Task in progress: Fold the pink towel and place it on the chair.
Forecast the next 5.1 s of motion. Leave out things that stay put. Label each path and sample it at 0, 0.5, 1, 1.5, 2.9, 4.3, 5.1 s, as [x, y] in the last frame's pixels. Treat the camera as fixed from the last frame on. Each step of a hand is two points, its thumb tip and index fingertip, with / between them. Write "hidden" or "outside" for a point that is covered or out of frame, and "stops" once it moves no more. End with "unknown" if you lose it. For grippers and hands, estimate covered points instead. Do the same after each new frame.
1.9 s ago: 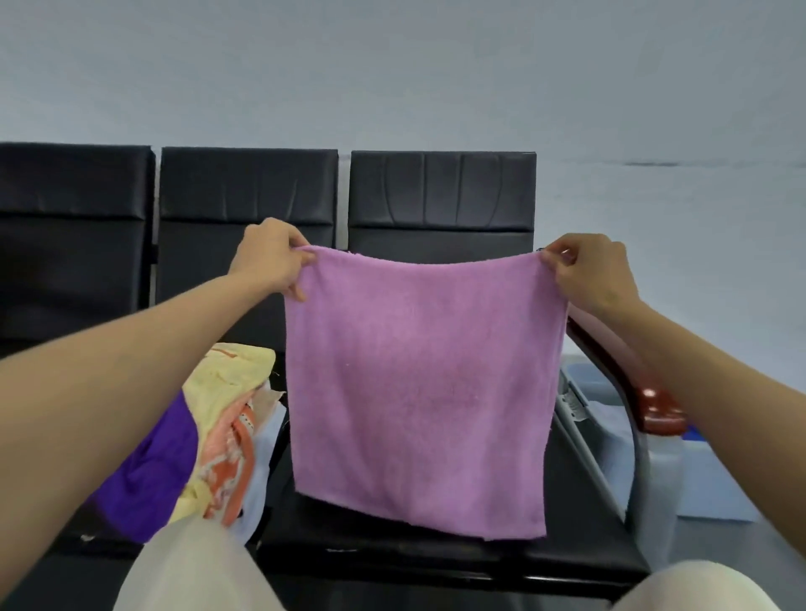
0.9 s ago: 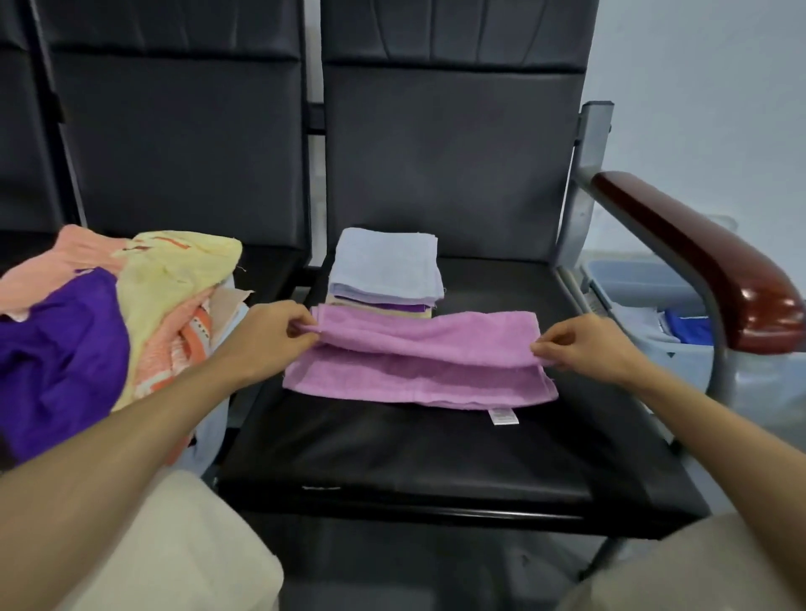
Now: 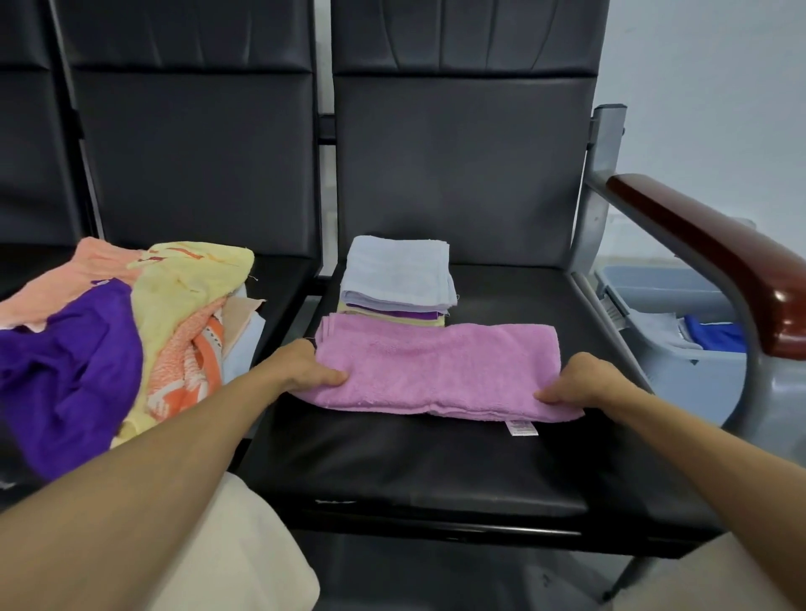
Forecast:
pink towel: [437, 368] [438, 374] [439, 349] [440, 391] [507, 403] [432, 308] [398, 264]
left hand: [348, 372]/[319, 364] [349, 363]/[338, 370] [325, 355]/[326, 360] [342, 359]/[327, 364] [461, 363]/[490, 366] [403, 290]/[401, 275] [365, 258]/[350, 248]
right hand: [538, 397]/[563, 392] [541, 362]/[544, 372] [555, 350]/[548, 358] [540, 374]/[548, 395] [538, 337]/[526, 373] [468, 280]/[461, 274] [428, 261]/[438, 245]

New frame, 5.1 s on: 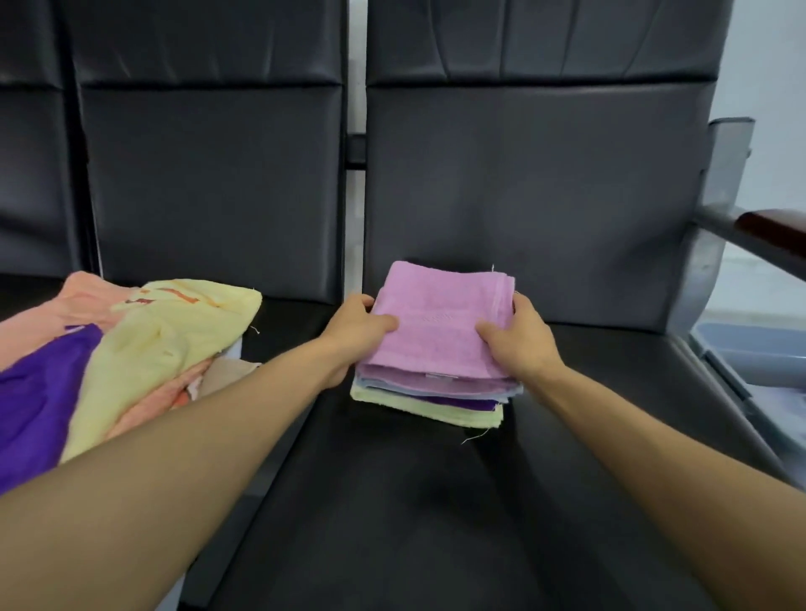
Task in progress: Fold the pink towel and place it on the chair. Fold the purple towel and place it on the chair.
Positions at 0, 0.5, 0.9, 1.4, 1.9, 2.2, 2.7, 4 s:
purple towel: [38, 403] [38, 403] outside outside [198, 483] outside outside [521, 365]
left hand: [395, 316]/[376, 299] [165, 408]/[191, 380] [36, 506]/[21, 470] [13, 392]/[7, 402] [262, 334]/[296, 355] [506, 468]/[469, 450] [436, 495]/[471, 486] [307, 156]/[333, 157]
right hand: [482, 322]/[494, 300] [294, 385]/[284, 368] [100, 472]/[101, 461] outside/[4, 473] [290, 378]/[268, 412] [526, 423]/[530, 470] [662, 486]/[652, 494] [800, 225]/[773, 202]

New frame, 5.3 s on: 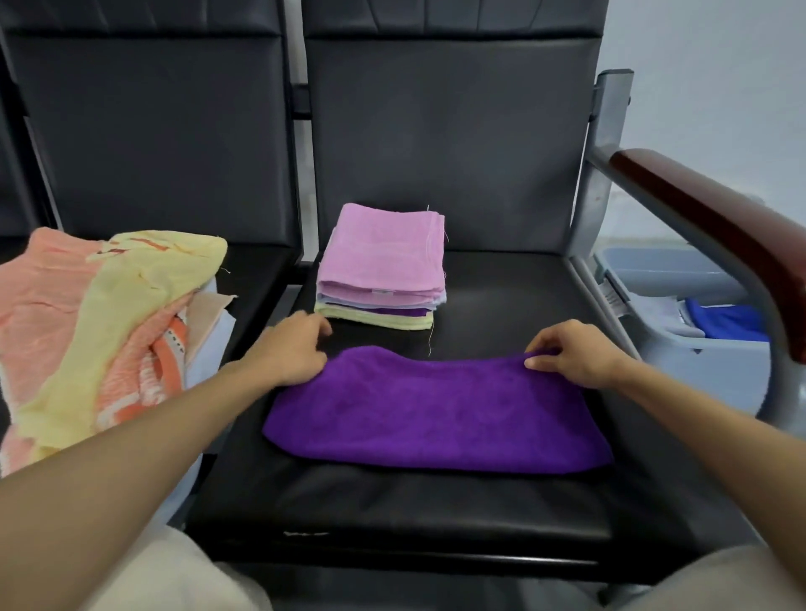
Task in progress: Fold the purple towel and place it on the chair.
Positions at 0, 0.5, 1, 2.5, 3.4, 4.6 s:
purple towel: [437, 413] [453, 417] [442, 394] [460, 404] [397, 417] [497, 429]
left hand: [321, 351]/[329, 330] [419, 385]/[428, 349] [381, 356]/[371, 326] [303, 348]/[292, 340] [307, 378]/[306, 374] [462, 374]/[474, 380]
right hand: [526, 362]/[524, 358] [496, 368]/[499, 357] [513, 347]/[521, 341] [568, 313]/[573, 334] [418, 432]/[409, 392] [545, 394]/[592, 423]

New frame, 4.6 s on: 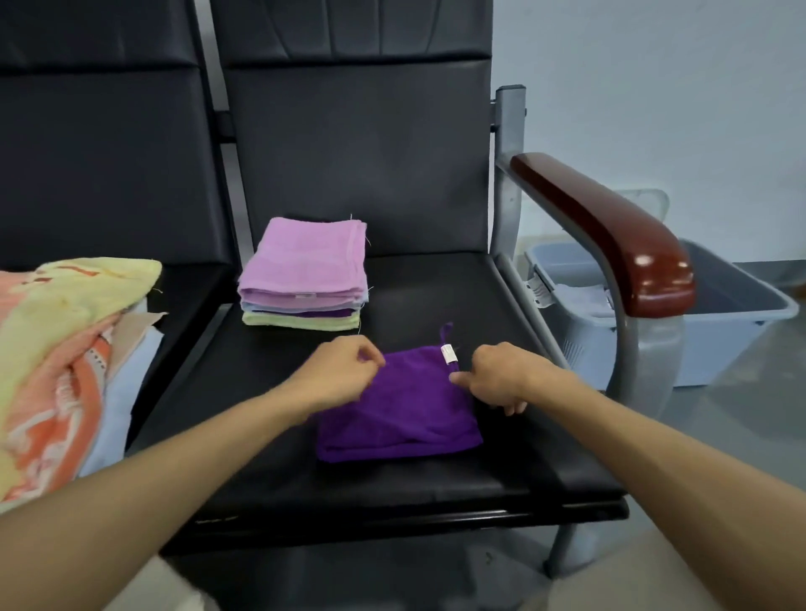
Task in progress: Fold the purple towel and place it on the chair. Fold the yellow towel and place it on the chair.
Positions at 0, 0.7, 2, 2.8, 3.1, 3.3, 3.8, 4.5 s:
purple towel: [401, 406] [380, 378] [305, 250] [316, 244] stops
yellow striped towel: [57, 321] [57, 321] [57, 321] outside outside outside [41, 346] [253, 357]
left hand: [372, 361]/[384, 366] [317, 370]/[315, 356] [244, 265]/[240, 241] outside outside outside [28, 310]/[45, 304] [231, 281]/[234, 282]
right hand: [449, 372]/[488, 392] [413, 362]/[423, 353] [344, 267]/[341, 244] [84, 350]/[75, 350] [53, 336]/[43, 344] [74, 289]/[70, 330] [98, 219]/[74, 226] [313, 260]/[332, 236]

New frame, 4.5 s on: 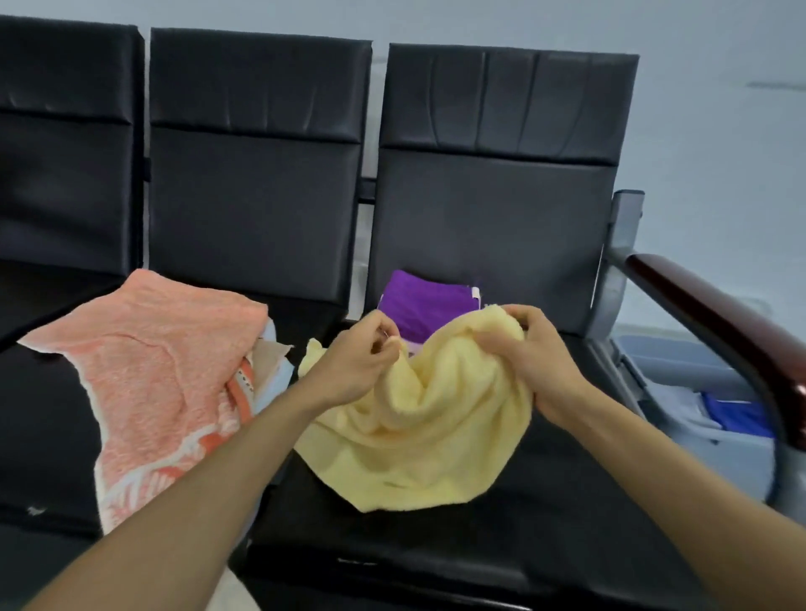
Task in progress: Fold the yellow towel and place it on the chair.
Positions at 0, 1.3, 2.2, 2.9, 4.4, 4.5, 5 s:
yellow striped towel: [422, 416] [445, 450] [444, 386] [530, 388] [533, 358] [530, 358] [525, 398]
left hand: [396, 339]/[400, 340] [352, 422]/[395, 424] [362, 187]/[398, 186] [465, 5]/[437, 72] [328, 57]/[330, 76] [307, 39]/[331, 55] [352, 158]/[343, 135]
right hand: [476, 335]/[489, 314] [549, 417]/[516, 390] [675, 250]/[645, 236] outside outside outside outside

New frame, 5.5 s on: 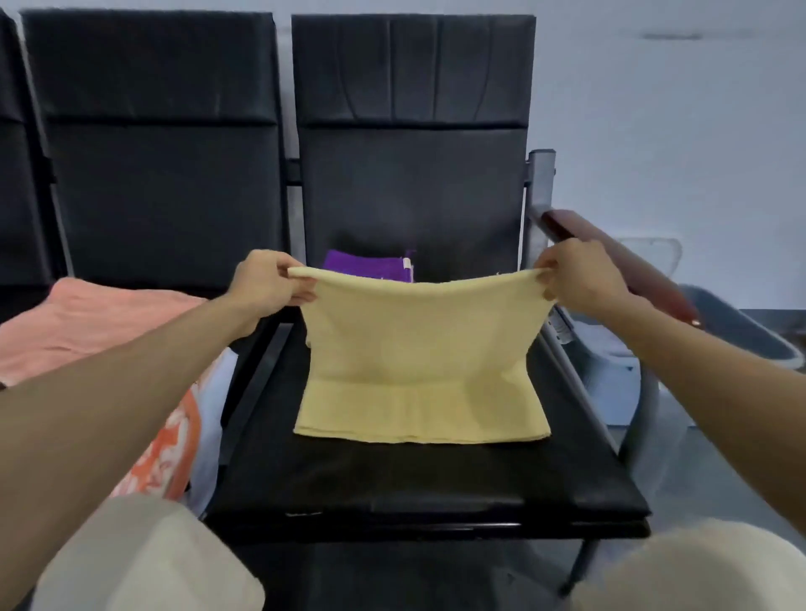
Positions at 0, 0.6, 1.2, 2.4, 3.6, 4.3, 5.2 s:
yellow striped towel: [422, 359] [417, 399] [418, 395] [470, 420] [445, 384] [483, 356] [468, 313]
left hand: [312, 289]/[311, 283] [308, 386]/[313, 385] [326, 390]/[301, 372] [472, 384]/[476, 378] [395, 373]/[382, 375] [450, 352]/[445, 338] [452, 334]/[449, 318]
right hand: [555, 273]/[532, 279] [515, 381]/[529, 398] [511, 385]/[539, 401] [504, 384]/[492, 401] [448, 326]/[442, 334] [517, 345]/[507, 340] [486, 311]/[485, 299]

